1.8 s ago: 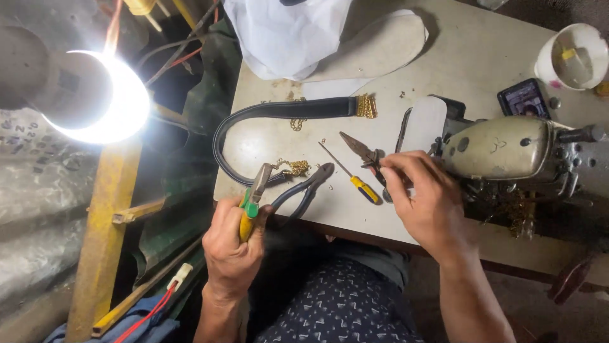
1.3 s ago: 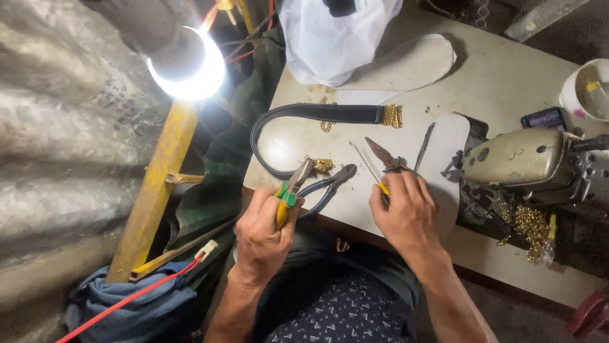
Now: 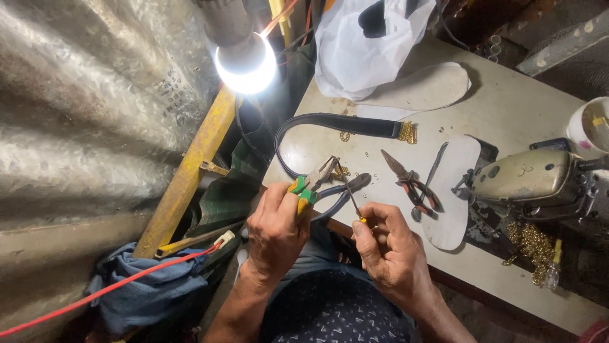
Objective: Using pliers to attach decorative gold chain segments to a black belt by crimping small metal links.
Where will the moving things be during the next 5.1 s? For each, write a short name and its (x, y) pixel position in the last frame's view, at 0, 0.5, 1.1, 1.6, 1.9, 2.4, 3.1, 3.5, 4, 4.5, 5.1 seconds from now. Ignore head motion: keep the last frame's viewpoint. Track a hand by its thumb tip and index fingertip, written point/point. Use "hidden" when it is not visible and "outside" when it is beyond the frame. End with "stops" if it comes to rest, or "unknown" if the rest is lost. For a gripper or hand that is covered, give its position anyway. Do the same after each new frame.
green and yellow pliers: (305, 191) (305, 193) (314, 198) (316, 206) (316, 208) (307, 199) (327, 202) (311, 201) (306, 197) (272, 209) (274, 212)
small yellow-handled screwdriver: (361, 216) (361, 218) (350, 205) (346, 202) (347, 202) (342, 202) (383, 203) stops
short gold chain segment: (339, 166) (340, 168) (346, 170) (346, 172) (344, 172) (333, 168) (353, 172) (341, 170) (336, 169) (398, 154) (394, 154)
left hand: (314, 199)/(298, 204) (318, 204)/(297, 204) (320, 208)/(309, 206) (322, 214)/(320, 222) (326, 219)/(326, 229) (311, 208)/(309, 219) (337, 218)/(338, 223) (310, 216)/(306, 225) (307, 205)/(296, 216) (282, 211)/(277, 227) (283, 214)/(279, 227)
right hand: (356, 228)/(359, 215) (361, 227)/(358, 219) (348, 219)/(337, 227) (344, 219)/(334, 214) (342, 215)/(334, 214) (346, 218)/(338, 222) (377, 186)/(376, 163) (350, 177)/(344, 176) (345, 166)/(343, 169) (408, 152)/(410, 152) (345, 171)/(340, 165)

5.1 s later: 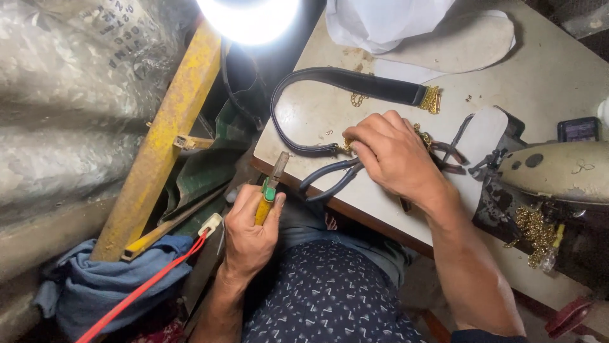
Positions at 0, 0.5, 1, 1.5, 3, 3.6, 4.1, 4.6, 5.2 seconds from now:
green and yellow pliers: (269, 191) (277, 192) (291, 198) (316, 203) (281, 173) (284, 175) (297, 185) (310, 188) (311, 187)
black belt with gold chain ends: (310, 74) (307, 72) (302, 76) (309, 78) (262, 77) (263, 78) (270, 80) (296, 77) (304, 80)
short gold chain segment: hidden hidden (412, 153) (413, 156) (337, 152) (404, 151) stops
left hand: (281, 194)/(275, 209) (289, 194)/(284, 211) (306, 207)/(302, 216) (328, 212)/(315, 226) (287, 180)/(267, 193) (289, 184)/(271, 195) (316, 187)/(307, 189) (321, 192)/(316, 197) (305, 198)/(304, 193)
right hand: (355, 145)/(348, 136) (376, 145)/(370, 143) (422, 153)/(419, 144) (435, 161)/(433, 157) (346, 129)/(348, 138) (343, 130)/(348, 147) (347, 144)/(346, 141) (362, 161)/(361, 139) (372, 173)/(370, 159)

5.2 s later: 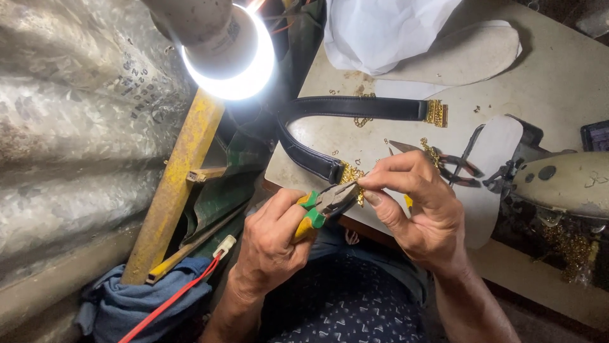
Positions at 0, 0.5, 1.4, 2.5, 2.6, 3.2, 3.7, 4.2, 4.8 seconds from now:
green and yellow pliers: (314, 209) (315, 205) (327, 220) (305, 219) (304, 219) (306, 223) (311, 225) (314, 262) (319, 254)
left hand: (309, 219)/(307, 215) (308, 217)/(308, 220) (334, 234)/(337, 237) (296, 223)/(296, 222) (298, 222)/(293, 223) (301, 225)/(297, 226) (306, 231)/(304, 231) (320, 284)/(330, 292) (326, 274)/(333, 282)
right hand: (369, 194)/(365, 182) (409, 170)/(410, 157) (403, 213)/(395, 195) (350, 211)/(343, 193) (349, 209)/(341, 200) (352, 217)/(345, 213) (359, 212)/(351, 206) (359, 216)/(357, 212) (361, 215)/(363, 215)

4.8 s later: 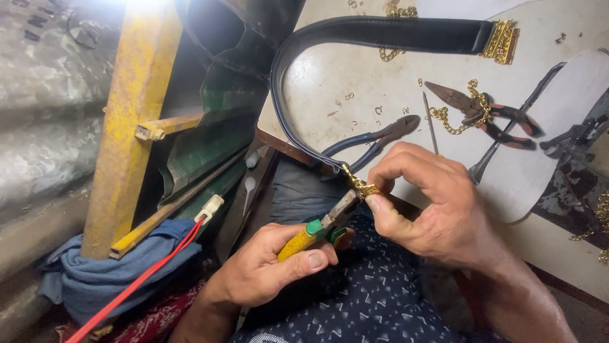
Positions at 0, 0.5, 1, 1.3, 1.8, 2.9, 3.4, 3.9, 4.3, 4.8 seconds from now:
green and yellow pliers: (317, 231) (320, 224) (319, 224) (319, 225) (322, 226) (305, 213) (300, 233) (302, 242) stops
black belt with gold chain ends: (312, 34) (313, 33) (312, 35) (310, 35) (313, 38) (314, 39) (312, 36) (300, 42) stops
left hand: (323, 259)/(331, 262) (329, 250)/(326, 258) (329, 249)/(332, 251) (327, 250)/(332, 250) (329, 249)/(310, 256) (351, 219)/(357, 199) (325, 242)/(314, 254) (326, 260)/(330, 249) (325, 259)/(327, 249) (326, 250)/(297, 270)
right hand: (373, 191)/(376, 193) (379, 185)/(381, 187) (377, 188)/(379, 189) (374, 191)/(374, 191) (372, 194)/(364, 190) (374, 182)/(362, 160) (367, 177)/(357, 164) (352, 195)/(347, 191) (351, 192)/(345, 187) (351, 188)/(347, 187)

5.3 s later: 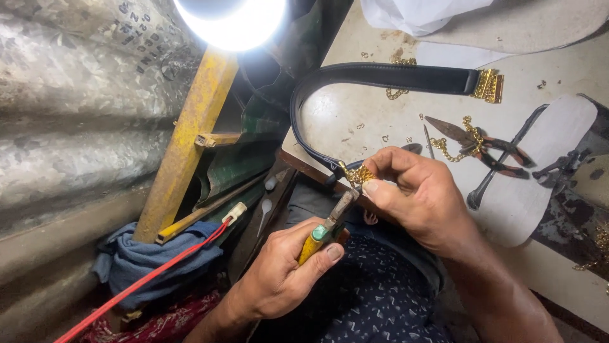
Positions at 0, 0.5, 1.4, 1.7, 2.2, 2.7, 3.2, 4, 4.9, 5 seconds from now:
green and yellow pliers: (321, 232) (323, 232) (323, 233) (323, 231) (294, 206) (372, 166) (378, 161) stops
black belt with gold chain ends: (324, 75) (326, 75) (325, 76) (324, 75) (328, 71) (311, 79) (295, 70) (296, 67) (321, 71) (322, 71)
left hand: (340, 248)/(343, 245) (338, 246)/(329, 249) (337, 242)/(322, 249) (337, 240)/(327, 244) (318, 214)/(321, 210) (375, 180)/(358, 172) (330, 162)/(332, 121) (324, 96)/(332, 83) (333, 78)/(335, 53) (334, 78)/(336, 54)
right hand: (366, 185)/(364, 182) (365, 192)/(364, 190) (365, 195)/(365, 194) (365, 191)/(364, 189) (388, 160)/(385, 151) (428, 111)/(423, 100) (415, 96)/(401, 94) (363, 71)/(361, 90) (379, 55)/(374, 60) (385, 56)/(378, 58)

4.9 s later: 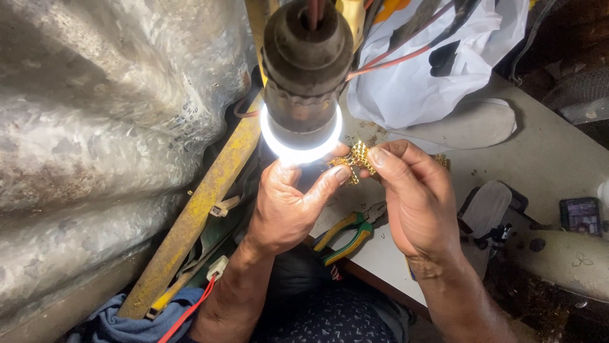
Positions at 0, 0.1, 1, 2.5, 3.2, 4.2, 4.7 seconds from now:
green and yellow pliers: (357, 227) (357, 227) (357, 227) (357, 227) (373, 231) (372, 224) (370, 222)
black belt with gold chain ends: (328, 160) (329, 160) (322, 152) (316, 152) stops
short gold chain segment: (418, 225) (418, 225) (418, 225) (435, 234) (433, 230) (427, 221) (427, 221)
left hand: (343, 170)/(343, 150) (344, 170)/(345, 152) (352, 200)/(366, 190) (357, 266)/(341, 242) (371, 259)/(364, 250) (373, 255)/(364, 242) (367, 254)/(360, 241)
right hand: (377, 156)/(372, 158) (380, 157)/(374, 156) (417, 213)/(420, 206) (450, 240)/(444, 236) (447, 245)/(442, 236) (392, 244)/(393, 245) (414, 246)/(411, 242)

